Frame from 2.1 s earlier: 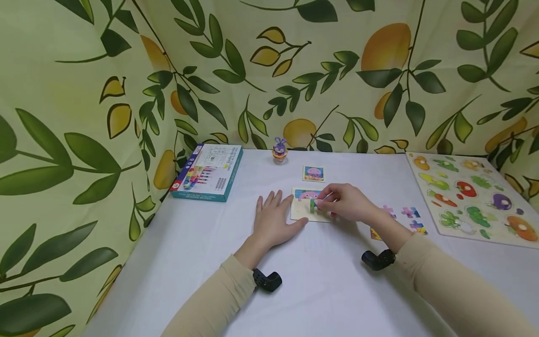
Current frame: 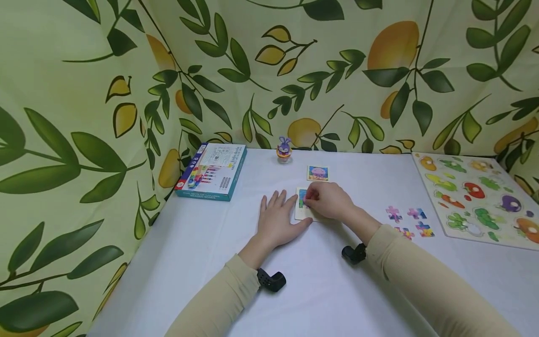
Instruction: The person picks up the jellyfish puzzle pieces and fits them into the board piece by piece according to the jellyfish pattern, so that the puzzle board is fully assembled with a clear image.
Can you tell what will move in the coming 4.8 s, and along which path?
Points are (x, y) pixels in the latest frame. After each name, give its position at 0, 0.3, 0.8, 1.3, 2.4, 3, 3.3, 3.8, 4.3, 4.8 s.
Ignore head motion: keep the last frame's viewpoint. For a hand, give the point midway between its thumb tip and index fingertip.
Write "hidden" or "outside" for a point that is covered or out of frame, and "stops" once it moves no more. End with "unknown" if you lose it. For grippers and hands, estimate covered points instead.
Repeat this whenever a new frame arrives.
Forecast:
right hand: (309, 202) (308, 202) (306, 206) (307, 205) (338, 202) (358, 203) (367, 204) (386, 208) (395, 214) (398, 216)

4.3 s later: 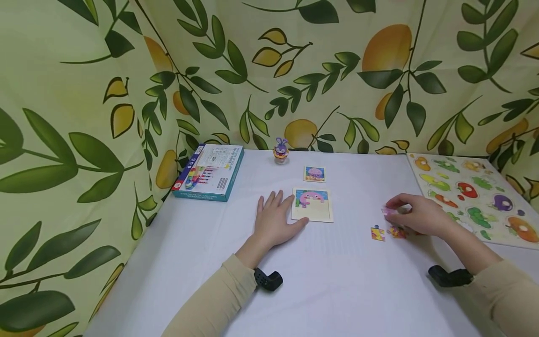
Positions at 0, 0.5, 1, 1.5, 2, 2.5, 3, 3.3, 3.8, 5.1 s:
pink jigsaw piece: (389, 212) (390, 212) (389, 212) (387, 211) (382, 206) (372, 202) (362, 196) (354, 197) (343, 199) (319, 201)
right hand: (390, 213) (393, 216) (392, 217) (392, 216) (385, 212) (375, 207) (364, 201) (357, 200) (347, 203) (325, 204)

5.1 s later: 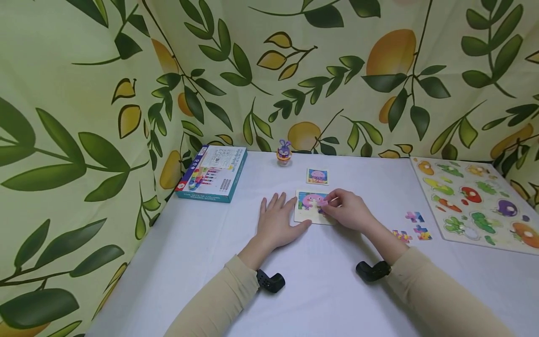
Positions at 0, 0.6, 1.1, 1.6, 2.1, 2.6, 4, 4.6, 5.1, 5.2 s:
pink jigsaw piece: (323, 203) (318, 202) (317, 202) (316, 204) stops
right hand: (328, 206) (325, 204) (322, 205) (322, 205) (317, 205) (315, 206) (340, 208) (372, 206) (405, 212) (411, 213)

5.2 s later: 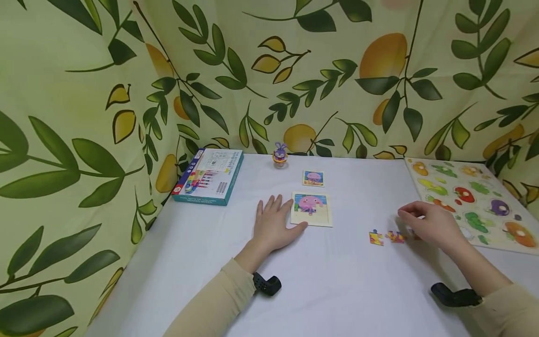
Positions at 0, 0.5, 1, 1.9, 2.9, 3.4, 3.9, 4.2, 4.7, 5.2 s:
blue and pink jigsaw piece: (409, 216) (409, 216) (408, 217) (409, 213) (379, 205) (359, 204) (346, 206) (341, 207) (331, 206) (326, 205)
right hand: (406, 214) (425, 216) (420, 219) (417, 215) (381, 209) (361, 207) (350, 207) (345, 207) (336, 206) (329, 206)

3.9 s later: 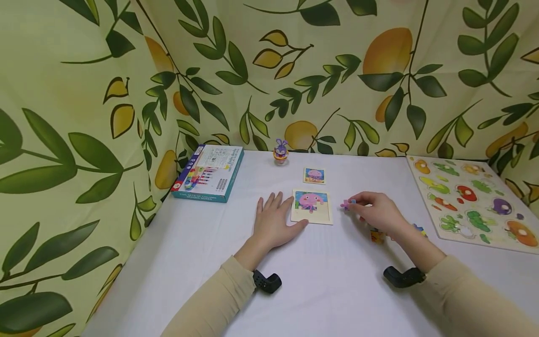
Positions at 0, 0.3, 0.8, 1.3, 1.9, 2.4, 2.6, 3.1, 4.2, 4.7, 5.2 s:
blue and pink jigsaw piece: (348, 204) (342, 205) (333, 204) (327, 203) (323, 202) stops
right hand: (352, 205) (347, 205) (337, 204) (330, 204) (327, 204) (325, 205) (325, 206) (327, 204) (369, 221) (375, 235) (379, 240)

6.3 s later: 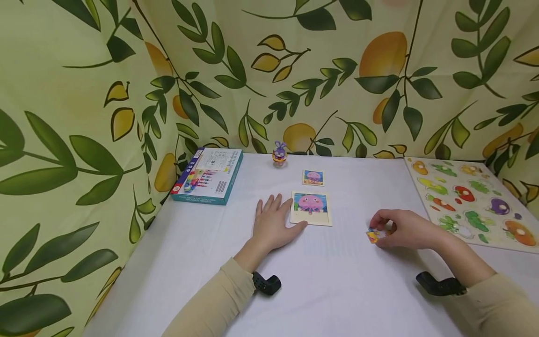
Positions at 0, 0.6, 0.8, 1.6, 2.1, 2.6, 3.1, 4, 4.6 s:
yellow and orange jigsaw piece: (372, 236) (355, 229) (348, 227) (326, 219) (320, 217) (312, 216) (305, 215) (298, 215) (298, 215)
right hand: (378, 240) (359, 233) (351, 234) (329, 222) (324, 221) (317, 219) (308, 218) (302, 217) (302, 215)

